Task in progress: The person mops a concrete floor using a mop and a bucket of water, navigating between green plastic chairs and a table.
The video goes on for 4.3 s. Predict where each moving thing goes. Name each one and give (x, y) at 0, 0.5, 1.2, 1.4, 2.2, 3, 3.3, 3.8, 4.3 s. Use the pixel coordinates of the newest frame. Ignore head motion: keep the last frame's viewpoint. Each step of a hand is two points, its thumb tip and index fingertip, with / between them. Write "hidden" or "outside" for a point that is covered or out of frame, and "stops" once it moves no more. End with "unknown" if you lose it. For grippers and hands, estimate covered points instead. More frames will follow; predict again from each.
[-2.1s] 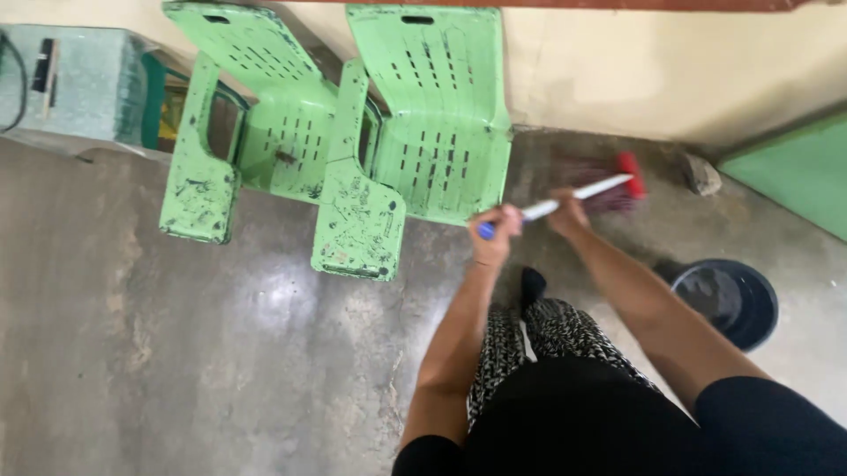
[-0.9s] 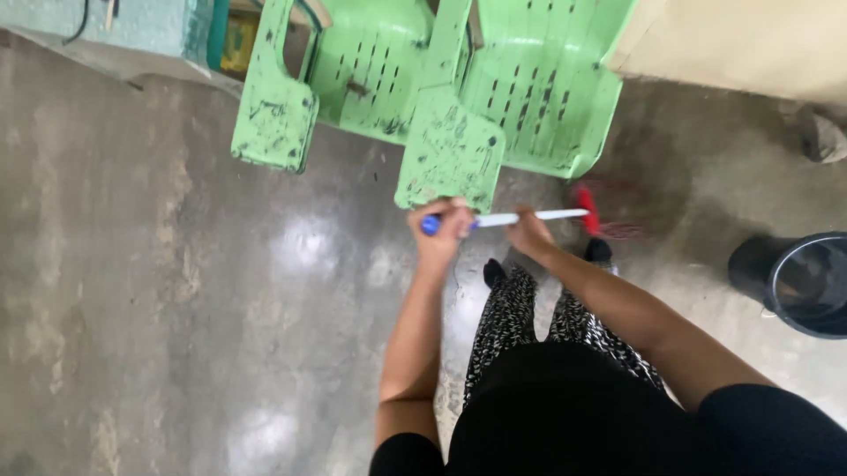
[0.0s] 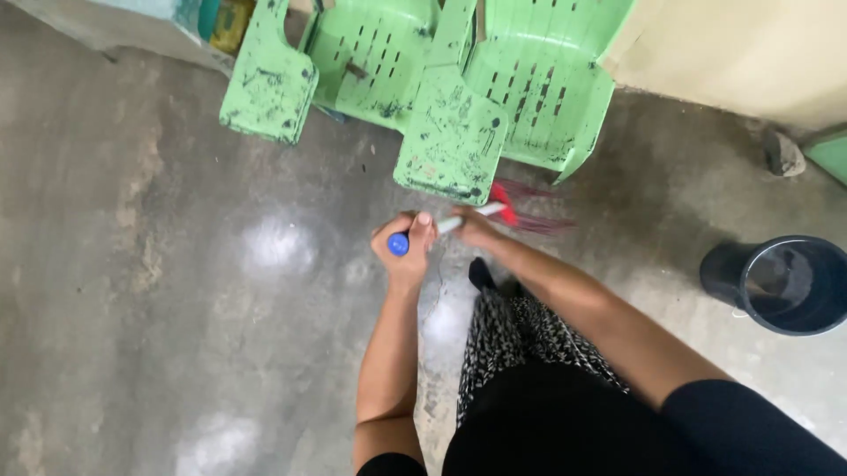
red string mop with white and blue handle: (470, 217) (555, 210) (417, 180) (477, 190) (459, 187) (435, 177) (525, 206) (370, 166) (436, 185)
left hand: (424, 217)/(426, 232) (480, 273)/(481, 285) (344, 187)/(347, 198) (397, 198)/(399, 196) (377, 199)/(378, 200) (366, 182)/(371, 196) (444, 205)/(446, 208) (275, 180)/(279, 193) (359, 189)/(360, 184)
right hand: (453, 222)/(451, 212) (527, 234)/(526, 221) (412, 195)/(420, 182) (456, 204)/(458, 190) (442, 198)/(442, 190) (433, 191)/(430, 178) (488, 208)/(494, 199) (367, 188)/(367, 180) (420, 192)/(424, 178)

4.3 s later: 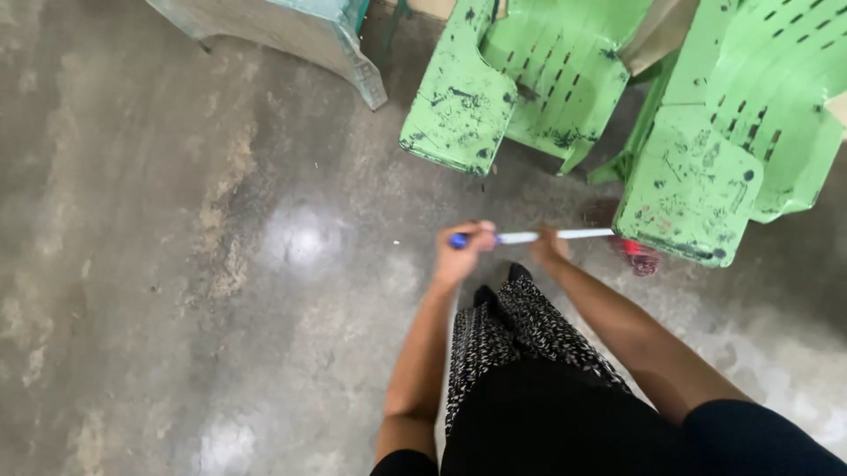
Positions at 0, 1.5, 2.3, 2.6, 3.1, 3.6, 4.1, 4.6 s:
red string mop with white and blue handle: (564, 234) (391, 173) (332, 150) (320, 142) (334, 121) (355, 90) (312, 88) (310, 92)
left hand: (489, 236)/(491, 230) (303, 162)/(305, 162) (257, 143)/(263, 156) (233, 157)/(248, 167) (249, 137)/(256, 141) (286, 122)/(293, 134) (243, 96)/(257, 110) (249, 87)/(263, 99)
right hand: (529, 233)/(532, 218) (386, 185)/(386, 174) (332, 172)/(325, 163) (328, 165)/(319, 158) (329, 135)/(329, 137) (341, 120)/(334, 111) (325, 113)/(333, 117) (328, 122)/(340, 121)

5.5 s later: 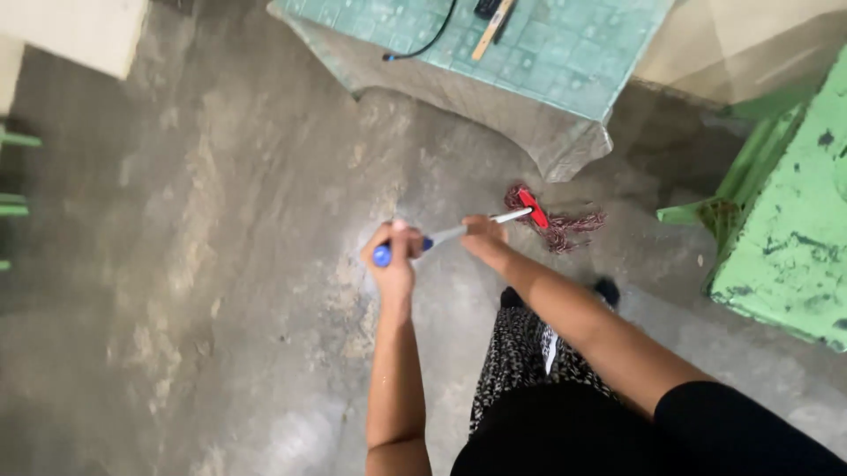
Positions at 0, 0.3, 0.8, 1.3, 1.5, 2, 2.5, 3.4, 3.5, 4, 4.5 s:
red string mop with white and blue handle: (487, 222) (561, 244) (646, 291) (662, 299) (774, 342) (629, 297) (769, 359) (780, 421) (841, 472) (677, 400) outside
left hand: (401, 224)/(413, 238) (463, 245)/(461, 240) (566, 292)/(570, 286) (607, 281)/(606, 276) (724, 319)/(728, 317) (593, 309)/(595, 305) (705, 338)/(710, 340) (700, 404)/(708, 401) (755, 448)/(762, 446) (600, 426)/(597, 421) outside
right hand: (468, 235)/(466, 226) (533, 246)/(534, 230) (600, 285)/(601, 262) (620, 275)/(627, 266) (714, 322)/(728, 298) (580, 275)/(578, 266) (696, 326)/(704, 318) (719, 384)/(728, 371) (776, 411)/(767, 405) (604, 353)/(607, 343) outside

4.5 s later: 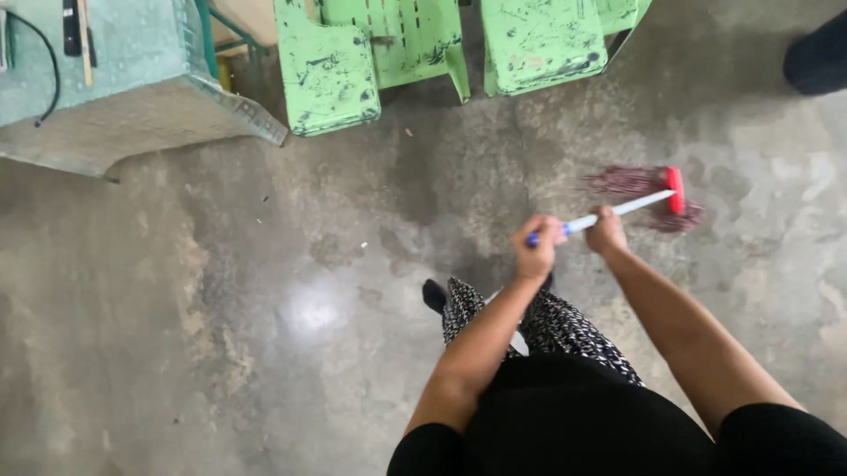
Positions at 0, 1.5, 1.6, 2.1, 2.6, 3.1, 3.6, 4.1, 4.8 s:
red string mop with white and blue handle: (617, 210) (478, 202) (479, 204) (757, 190) (628, 201) (759, 224) (734, 230) outside outside
left hand: (551, 220)/(557, 230) (403, 216)/(409, 232) (403, 216)/(410, 232) (690, 166)/(689, 177) (581, 186)/(583, 197) (695, 204)/(695, 214) (713, 203)/(713, 213) outside outside
right hand: (585, 217)/(586, 206) (453, 216)/(447, 210) (453, 218)/(448, 212) (683, 188)/(690, 179) (578, 220)/(576, 212) (697, 232)/(693, 229) (653, 244)/(647, 236) (845, 216)/(845, 201) (836, 277)/(845, 264)

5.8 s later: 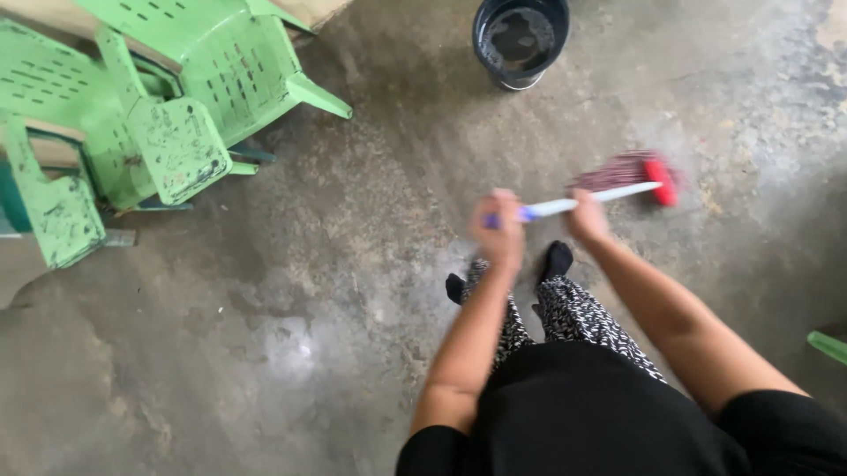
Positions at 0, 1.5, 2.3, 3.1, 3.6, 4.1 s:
red string mop with white and blue handle: (596, 198) (571, 189) (719, 278) (717, 262) (686, 238) (707, 242)
left hand: (499, 195)/(507, 200) (529, 189)/(539, 193) (661, 246)/(664, 259) (688, 232)/(687, 237) (659, 211)/(661, 221) (646, 217)/(648, 226)
right hand: (565, 201)/(566, 197) (531, 189)/(536, 186) (650, 251)/(662, 250) (657, 244)/(670, 236) (614, 213)/(625, 212) (655, 226)/(660, 217)

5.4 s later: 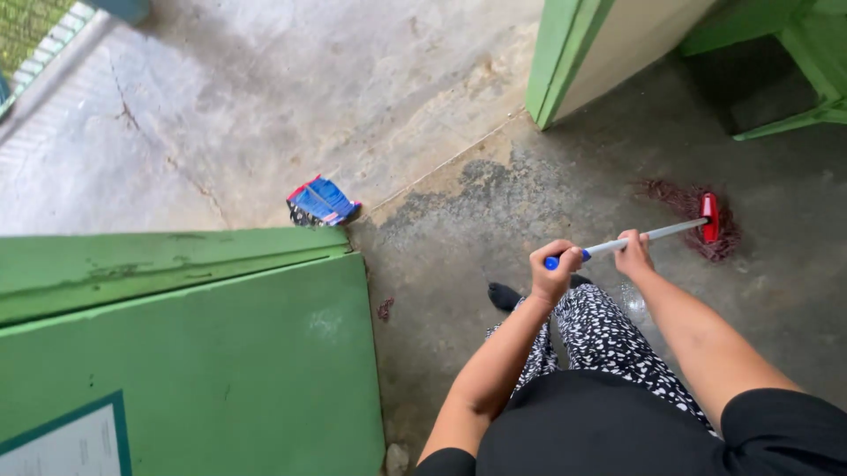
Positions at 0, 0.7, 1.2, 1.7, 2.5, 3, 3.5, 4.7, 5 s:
red string mop with white and blue handle: (648, 237) (698, 110) (640, 83) (742, 98) (720, 64) (581, 153) (686, 150) (586, 250) (482, 304)
left hand: (570, 246)/(573, 252) (614, 149)/(623, 151) (597, 123)/(605, 125) (683, 133)/(691, 137) (670, 112)/(675, 114) (600, 160)/(610, 167) (624, 197)/(637, 200) (527, 321)/(532, 319) (444, 359)/(461, 356)
right hand: (606, 238)/(614, 226) (650, 116)/(655, 121) (599, 125)/(598, 118) (697, 94)/(687, 104) (661, 100)/(667, 110) (561, 206)/(555, 198) (651, 185)/(646, 164) (578, 270)/(571, 259) (499, 313)/(495, 310)

